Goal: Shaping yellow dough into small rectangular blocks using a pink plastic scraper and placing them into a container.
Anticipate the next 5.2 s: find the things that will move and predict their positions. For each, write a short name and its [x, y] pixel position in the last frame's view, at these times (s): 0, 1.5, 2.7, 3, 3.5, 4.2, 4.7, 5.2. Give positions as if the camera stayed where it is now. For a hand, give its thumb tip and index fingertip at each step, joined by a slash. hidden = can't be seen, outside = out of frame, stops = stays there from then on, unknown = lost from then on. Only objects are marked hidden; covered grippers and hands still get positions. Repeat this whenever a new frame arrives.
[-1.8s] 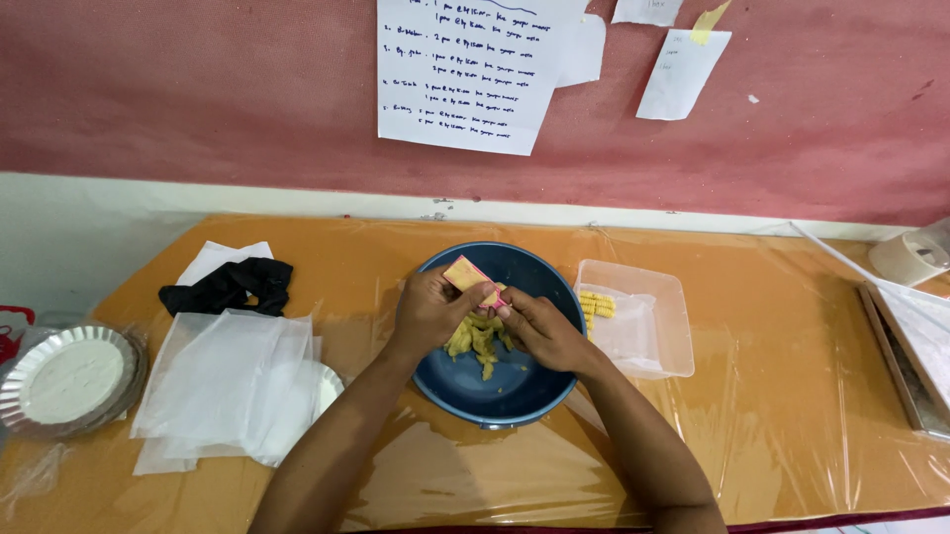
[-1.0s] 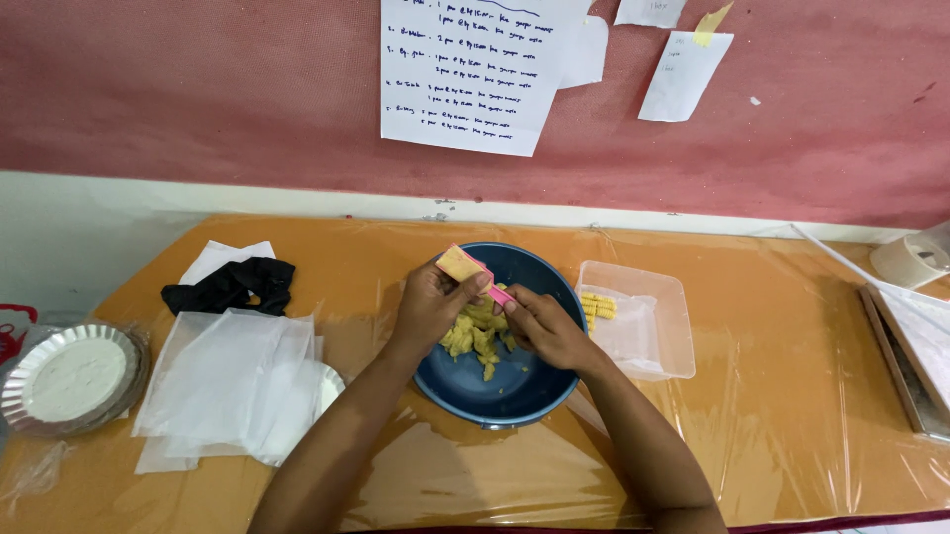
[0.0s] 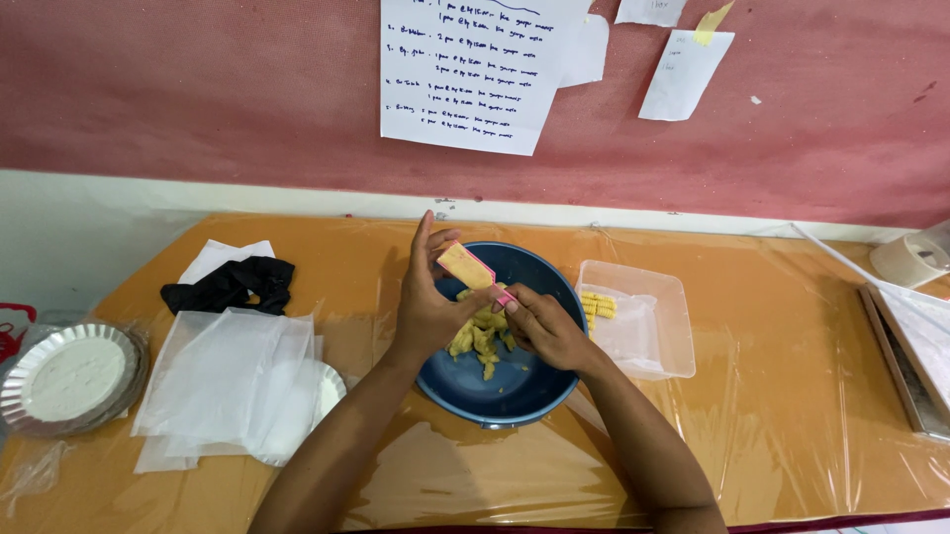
pink plastic scraper: [478, 276] [475, 276] [482, 266] [503, 299] [512, 314] [504, 309] stops
small yellow dough piece: [466, 267] [457, 267] [484, 240] [526, 293] [528, 317] [527, 303] [535, 292] [643, 256]
left hand: [500, 293]/[423, 212] [489, 283]/[428, 213] [480, 282]/[482, 292] [480, 306]/[482, 312] [484, 324]/[507, 300] [472, 320]/[491, 302] [471, 316]/[489, 303] [466, 317]/[481, 314]
right hand: [513, 300]/[492, 315] [510, 302]/[489, 315] [501, 325]/[508, 304] [503, 336]/[531, 249] [495, 330]/[510, 255] [521, 320]/[531, 252] [533, 309]/[541, 258] [640, 260]/[650, 239]

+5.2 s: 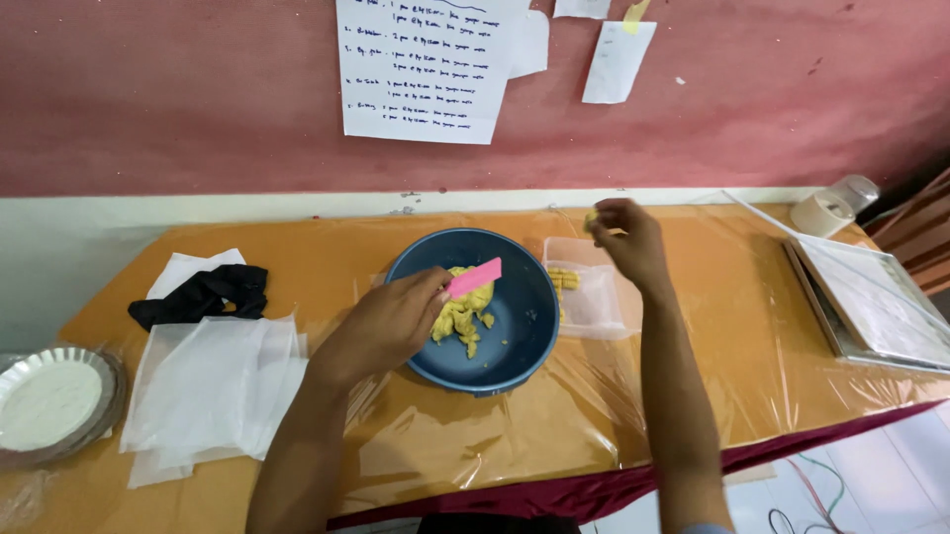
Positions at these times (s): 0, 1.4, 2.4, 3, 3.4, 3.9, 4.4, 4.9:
pink plastic scraper: [473, 277] [460, 285] [459, 234] stops
small yellow dough piece: [592, 223] [565, 281] hidden hidden hidden hidden hidden hidden
left hand: [440, 291]/[453, 289] [429, 295]/[435, 301] [440, 256]/[448, 257] stops
right hand: [590, 227]/[597, 206] [571, 288]/[564, 274] [486, 347]/[476, 327] [476, 352]/[470, 323] [463, 338]/[479, 327] [467, 339]/[473, 324] [486, 335]/[483, 329] [469, 348]/[473, 332]

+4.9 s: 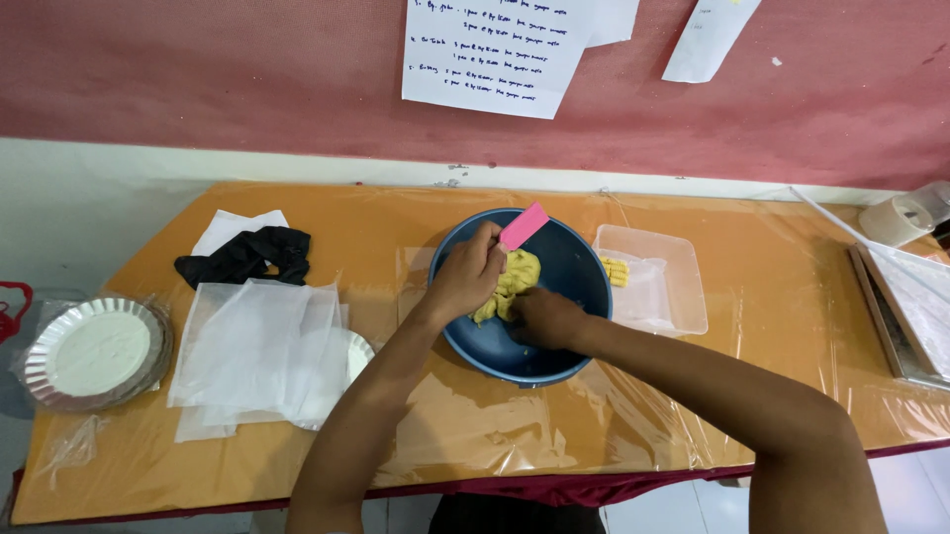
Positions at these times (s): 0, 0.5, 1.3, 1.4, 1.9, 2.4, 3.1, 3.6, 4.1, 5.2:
pink plastic scraper: [522, 227] [522, 227] [517, 227] [516, 227] [509, 215] [517, 236] [558, 228] [556, 227] [550, 237] [570, 244]
small yellow dough piece: hidden hidden hidden hidden [541, 250] [531, 234] [566, 228] [560, 227] [559, 238] hidden
left hand: [502, 248]/[506, 246] [502, 250]/[506, 247] [497, 248]/[500, 247] [497, 249]/[500, 247] [491, 239]/[499, 230] [499, 252]/[510, 249] [535, 245]/[555, 246] [534, 245]/[553, 247] [529, 250]/[550, 253] [550, 262]/[558, 264]
right hand: [511, 336]/[515, 320] [537, 341]/[535, 332] [542, 317]/[548, 317] [542, 319]/[545, 320] [536, 259]/[537, 242] [533, 238]/[534, 231] [562, 230]/[567, 224] [555, 236]/[559, 233] [583, 254]/[553, 230] [570, 228]/[548, 259]

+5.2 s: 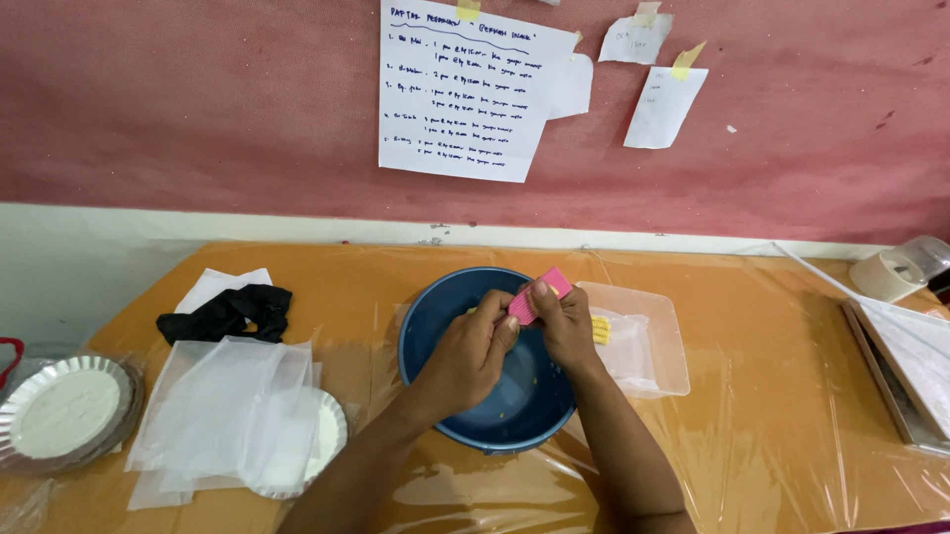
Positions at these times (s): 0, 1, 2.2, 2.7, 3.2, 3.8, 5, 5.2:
pink plastic scraper: [537, 297] [540, 300] [517, 314] [493, 335] [488, 330] [523, 306] [532, 312] [531, 310]
small yellow dough piece: hidden [543, 303] [525, 312] [502, 335] [500, 329] [528, 301] [544, 304] [536, 307]
left hand: [512, 315]/[522, 317] [514, 316]/[526, 320] [487, 318]/[500, 323] [463, 338]/[476, 342] [467, 333]/[480, 341] [493, 318]/[504, 325] [501, 333]/[514, 319] [498, 330]/[508, 317]
right hand: [540, 281]/[520, 312] [551, 277]/[540, 310] [538, 322]/[559, 231] [492, 357]/[486, 317] [486, 336]/[482, 319] [534, 295]/[515, 311] [531, 297]/[525, 327] [538, 305]/[515, 333]

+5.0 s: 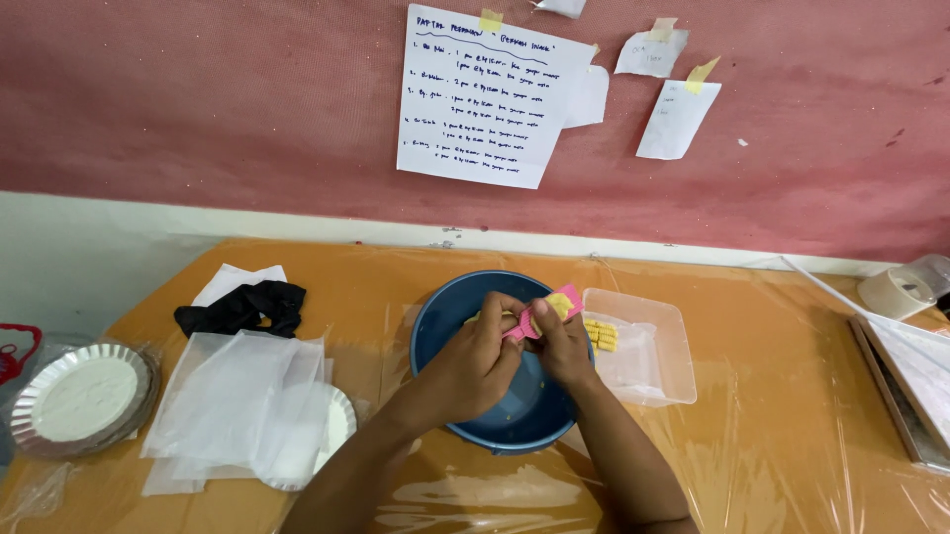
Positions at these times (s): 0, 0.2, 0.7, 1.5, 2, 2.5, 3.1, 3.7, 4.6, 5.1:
pink plastic scraper: [543, 313] [543, 310] [545, 305] [545, 305] [549, 302] [556, 304] [560, 284] [561, 297] [551, 298] [547, 293]
small yellow dough piece: [555, 306] [548, 308] [551, 299] [550, 302] [555, 298] [562, 304] [569, 287] [568, 299] [557, 297] [550, 294]
left hand: [515, 331]/[527, 317] [511, 328]/[521, 315] [505, 331]/[518, 316] [507, 326]/[521, 316] [516, 322]/[524, 311] [519, 324]/[529, 313] [530, 318]/[535, 299] [527, 322]/[536, 310] [521, 314]/[530, 304] [513, 318]/[521, 308]
right hand: [542, 299]/[535, 328] [549, 307]/[525, 334] [533, 297]/[529, 328] [521, 308]/[512, 331] [536, 297]/[524, 326] [538, 305]/[534, 293] [543, 294]/[573, 244] [553, 291]/[554, 285] [541, 294]/[536, 284] [563, 294]/[538, 281]

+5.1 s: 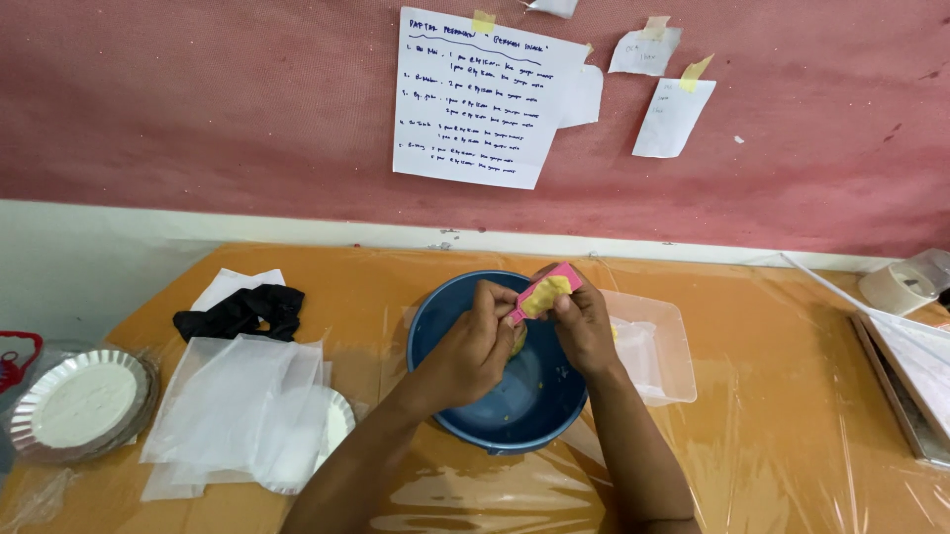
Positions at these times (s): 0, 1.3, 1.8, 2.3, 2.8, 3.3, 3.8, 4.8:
pink plastic scraper: [543, 292] [548, 303] [546, 301] [545, 304] [526, 312] [520, 325] [526, 313] [529, 316]
small yellow dough piece: [546, 294] [551, 301] [550, 300] [545, 303] [526, 312] [522, 325] [526, 313] [530, 317]
left hand: [509, 318]/[518, 307] [514, 325]/[521, 316] [509, 322]/[518, 311] [508, 326]/[518, 319] [486, 328]/[502, 315] [484, 330]/[500, 323] [484, 327]/[501, 319] [494, 331]/[508, 324]
right hand: [560, 293]/[534, 281] [542, 301]/[525, 322] [523, 308]/[519, 324] [544, 293]/[536, 329] [527, 350]/[540, 278] [523, 334]/[520, 310] [540, 319]/[532, 288] [553, 296]/[532, 292]

